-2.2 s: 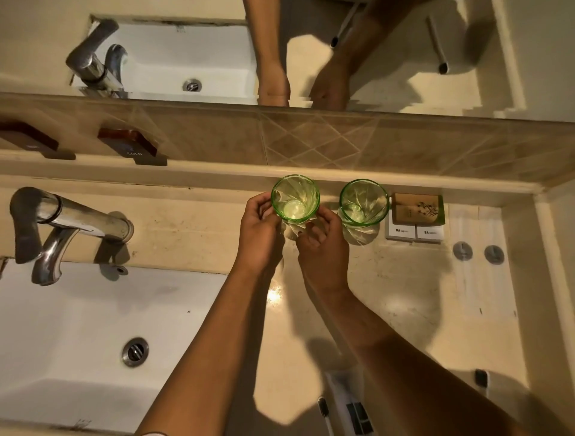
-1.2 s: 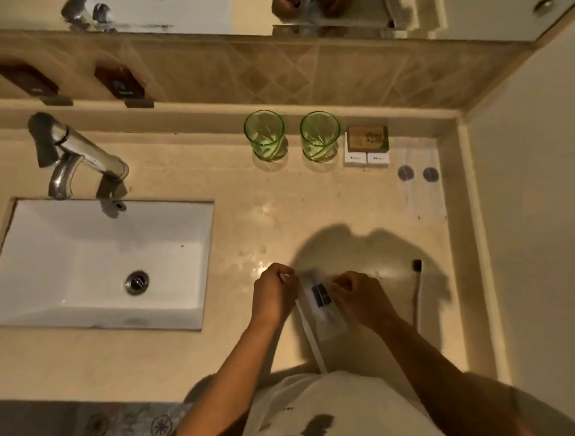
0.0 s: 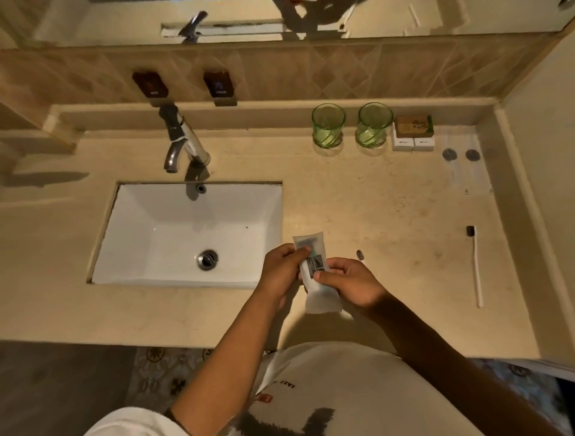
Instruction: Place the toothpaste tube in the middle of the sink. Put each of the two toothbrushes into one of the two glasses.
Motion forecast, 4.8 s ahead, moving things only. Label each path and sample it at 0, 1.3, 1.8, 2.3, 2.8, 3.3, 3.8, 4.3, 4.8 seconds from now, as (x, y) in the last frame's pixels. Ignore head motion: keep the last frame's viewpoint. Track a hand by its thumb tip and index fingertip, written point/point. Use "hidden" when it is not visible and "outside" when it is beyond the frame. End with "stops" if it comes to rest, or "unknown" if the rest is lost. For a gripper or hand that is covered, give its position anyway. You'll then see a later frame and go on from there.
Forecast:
toothpaste tube in translucent white packet: (316, 272) (289, 159) (292, 152) stops
white toothbrush with black bristles: (476, 266) (476, 266) (476, 266) (476, 266) (476, 266) (476, 266) (476, 266) (471, 258) (436, 227)
left hand: (306, 252)/(308, 255) (281, 164)/(285, 160) (289, 150)/(283, 147) (282, 155)/(286, 149) (285, 156)/(288, 150) (281, 173)/(286, 162) (328, 235)/(326, 232) (346, 220)/(343, 215) (333, 203)/(318, 194)
right hand: (312, 273)/(310, 271) (295, 170)/(293, 167) (297, 156)/(302, 157) (293, 162)/(297, 149) (292, 159)/(297, 146) (320, 176)/(317, 167) (404, 264)/(408, 257) (468, 258)/(481, 258) (437, 213)/(436, 209)

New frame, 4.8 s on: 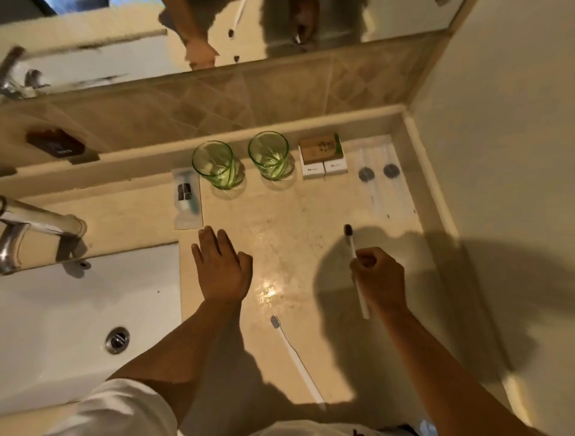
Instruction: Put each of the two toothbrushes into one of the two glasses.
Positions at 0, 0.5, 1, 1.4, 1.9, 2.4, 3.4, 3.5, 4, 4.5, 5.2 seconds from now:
white toothbrush with black bristles: (357, 270) (281, 170) (275, 143) (284, 127) stops
white toothbrush with gray striped bristles: (297, 360) (297, 360) (297, 360) (297, 360) (297, 360) (299, 360) (303, 363) (292, 339) (256, 202) (221, 138) (223, 142)
left hand: (239, 259)/(223, 248) (239, 248)/(229, 226) (241, 248)/(229, 227) (241, 249)/(229, 226) (242, 249)/(230, 226) (242, 249)/(230, 226) (242, 249)/(228, 225) stops
right hand: (353, 257)/(352, 252) (284, 159)/(285, 163) (281, 135)/(282, 139) (290, 120)/(292, 121) (283, 124)/(286, 127) (284, 130)/(285, 134) (284, 343)/(298, 345) (286, 337)/(297, 336) (243, 184)/(244, 185) (217, 128)/(222, 132) (220, 133)/(224, 145)

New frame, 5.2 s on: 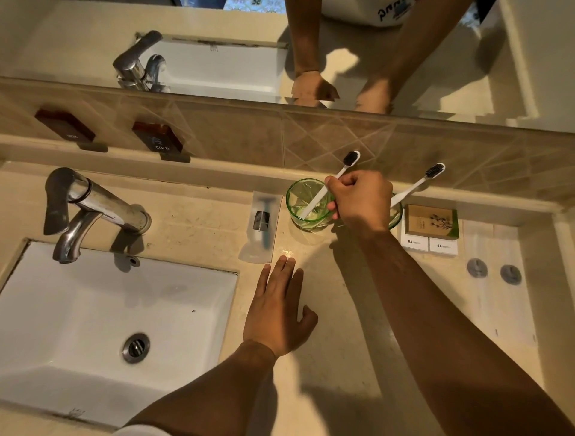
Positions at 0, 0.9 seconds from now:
right hand: (331, 175)/(331, 190) (353, 205)/(345, 219)

